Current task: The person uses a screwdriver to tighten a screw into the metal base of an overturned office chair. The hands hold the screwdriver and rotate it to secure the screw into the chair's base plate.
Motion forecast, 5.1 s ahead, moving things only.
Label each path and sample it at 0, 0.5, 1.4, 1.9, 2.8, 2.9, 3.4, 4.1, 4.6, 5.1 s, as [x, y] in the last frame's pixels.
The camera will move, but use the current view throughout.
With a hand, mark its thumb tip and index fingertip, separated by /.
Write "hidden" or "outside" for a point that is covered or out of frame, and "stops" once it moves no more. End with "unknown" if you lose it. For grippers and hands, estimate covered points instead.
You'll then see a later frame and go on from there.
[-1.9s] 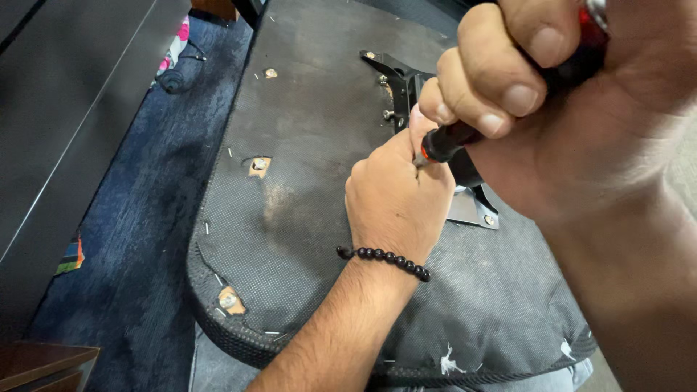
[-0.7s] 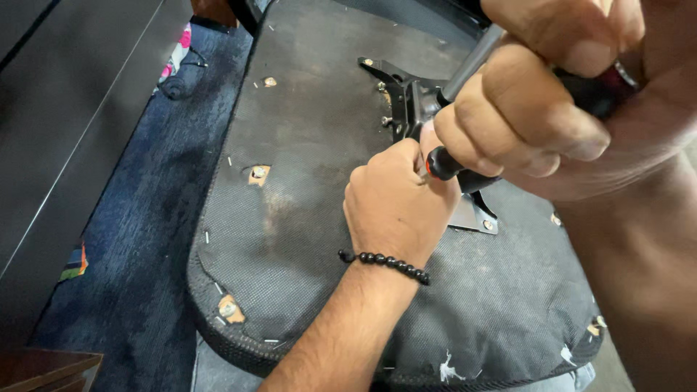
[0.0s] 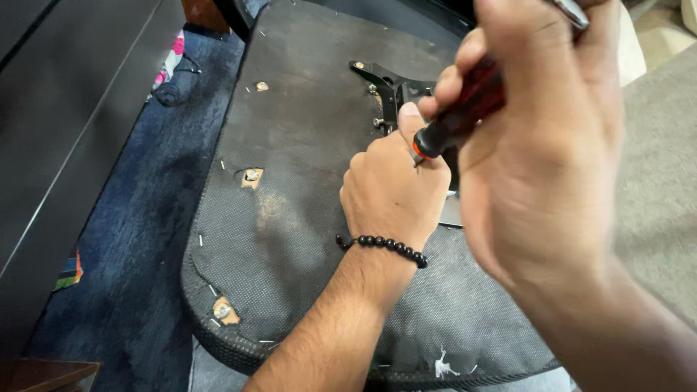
red and black screwdriver: [474, 98] [486, 90] [495, 123] [492, 108] [475, 92] [480, 90] [456, 87] [454, 90] [460, 84] [466, 89]
left hand: [414, 110]/[427, 155] [430, 124]/[425, 165] [428, 155]/[420, 172] [425, 146]/[416, 167] [430, 141]/[420, 143] [427, 145]/[421, 150] [415, 126]/[410, 154] [421, 113]/[413, 156] [420, 116]/[413, 159] [424, 127]/[428, 154]
right hand: [532, 38]/[504, 64] [619, 25]/[519, 87] [645, 55]/[491, 149] [623, 64]/[499, 127] [454, 34]/[458, 99] [465, 26]/[456, 85] [449, 67]/[458, 41] [445, 49]/[451, 47] [455, 81]/[446, 52] [469, 112]/[436, 35]

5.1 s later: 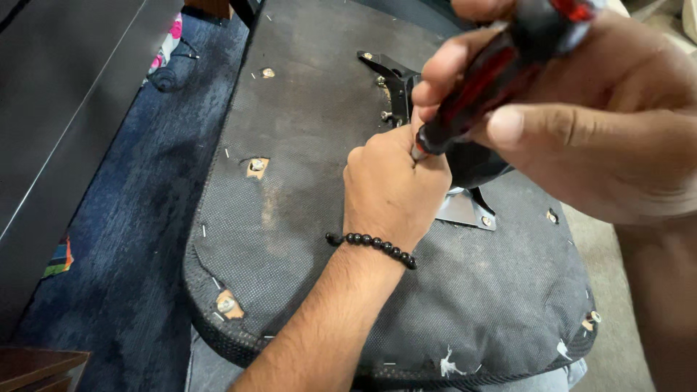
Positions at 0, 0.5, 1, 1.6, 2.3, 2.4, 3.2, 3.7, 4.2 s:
red and black screwdriver: [487, 78] [509, 88] [479, 74] [477, 72] [476, 70] [474, 71] [485, 75] [478, 69] [477, 71]
left hand: [438, 118]/[438, 147] [448, 123]/[435, 156] [441, 108]/[429, 159] [440, 122]/[422, 153] [425, 109]/[422, 147] [425, 108]/[422, 146] [435, 113]/[423, 155] [439, 117]/[424, 150] [440, 112]/[421, 158]
right hand: [496, 100]/[463, 19] [479, 101]/[477, 57] [487, 78]/outside [497, 64]/outside [487, 59]/outside [485, 59]/outside [499, 49]/outside [494, 58]/outside [513, 76]/outside

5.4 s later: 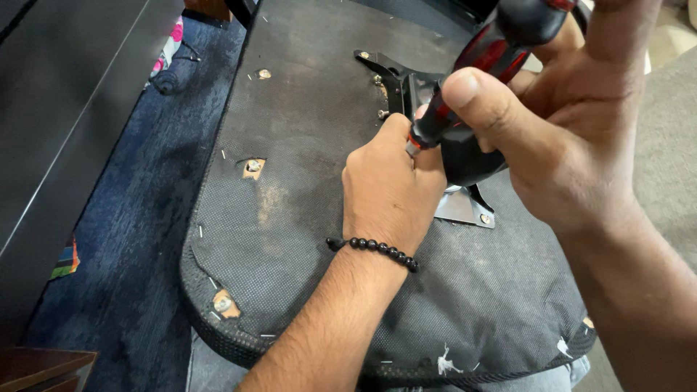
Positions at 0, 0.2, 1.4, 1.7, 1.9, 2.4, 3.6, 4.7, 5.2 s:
red and black screwdriver: [476, 74] [466, 70] [465, 71] [473, 76] [467, 79] [473, 84] [469, 71] [467, 100] [478, 116]
left hand: [436, 131]/[417, 151] [433, 127]/[416, 149] [432, 136]/[417, 149] [432, 137]/[417, 152] [432, 124]/[414, 152] [434, 117]/[414, 157] [421, 146]/[408, 159] [427, 129]/[411, 159] [421, 120]/[406, 163]
right hand: [478, 84]/outside [489, 80]/outside [511, 61]/outside [491, 53]/outside [513, 55]/outside [513, 69]/[514, 62] [510, 61]/outside [483, 70]/[524, 6] [486, 85]/[479, 113]

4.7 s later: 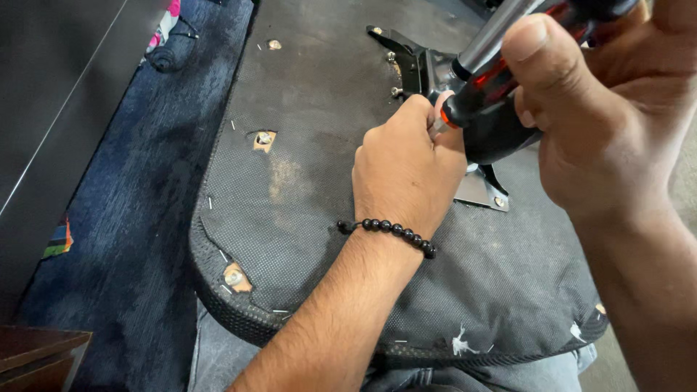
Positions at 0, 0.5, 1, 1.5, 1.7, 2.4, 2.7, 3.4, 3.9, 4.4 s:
red and black screwdriver: [506, 74] [516, 92] [510, 81] [503, 65] [494, 57] [498, 63] [495, 61] stops
right hand: [537, 36]/outside [534, 56]/[517, 90] [549, 65]/[520, 90] [552, 30]/[523, 20] [555, 39]/[530, 28] [562, 57]/[537, 85] [562, 69]/[535, 76] [550, 55]/[526, 87] [553, 36]/[523, 76] [568, 53]/[539, 53]

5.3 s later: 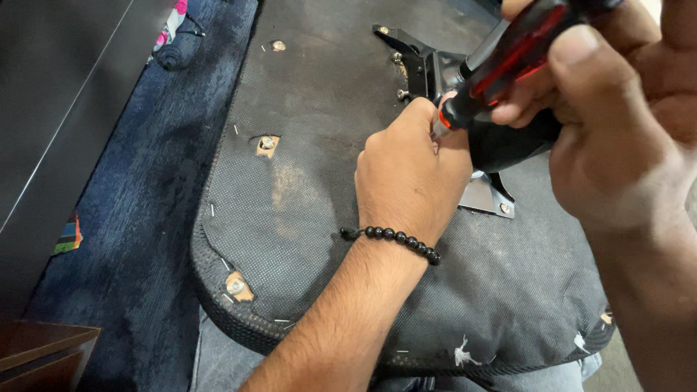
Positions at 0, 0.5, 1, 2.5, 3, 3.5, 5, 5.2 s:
red and black screwdriver: [505, 65] [516, 69] [523, 81] [501, 65] [500, 72] [504, 88] [463, 89] [470, 84]
left hand: [464, 108]/[440, 141] [462, 98]/[439, 146] [460, 96]/[437, 148] [459, 103]/[437, 143] [433, 159]/[423, 151] [416, 163]/[407, 160] [399, 206]/[407, 175] [401, 191]/[412, 153]
right hand: [567, 55]/[554, 19] [560, 45]/[564, 18] [539, 53]/outside [572, 50]/outside [549, 57]/outside [493, 82]/outside [426, 161]/[442, 114] [450, 154]/[459, 109]

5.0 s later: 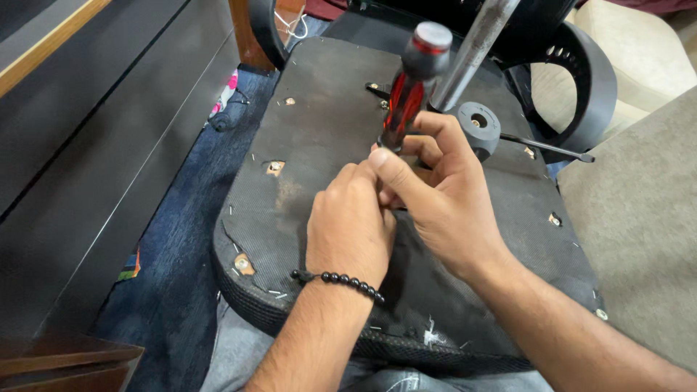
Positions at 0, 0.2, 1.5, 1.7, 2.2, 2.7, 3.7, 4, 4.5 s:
red and black screwdriver: [404, 107] [408, 103] [432, 100] [433, 103] [442, 93] [427, 94] [438, 97] [444, 104] [441, 106]
left hand: [378, 203]/[382, 178] [378, 190]/[386, 161] [380, 170]/[374, 177] [381, 170]/[373, 177] [388, 168]/[373, 174] [382, 172]/[374, 181] [382, 175]/[377, 171] [383, 177]/[372, 177] [380, 176]/[368, 177]
right hand: [383, 158]/[396, 126] [398, 151]/[409, 122] [381, 162]/[380, 161] [381, 162]/[381, 163] [388, 160]/[379, 148] [387, 161]/[384, 148] [383, 165]/[375, 158] [388, 161]/[381, 150] [388, 163]/[389, 150]

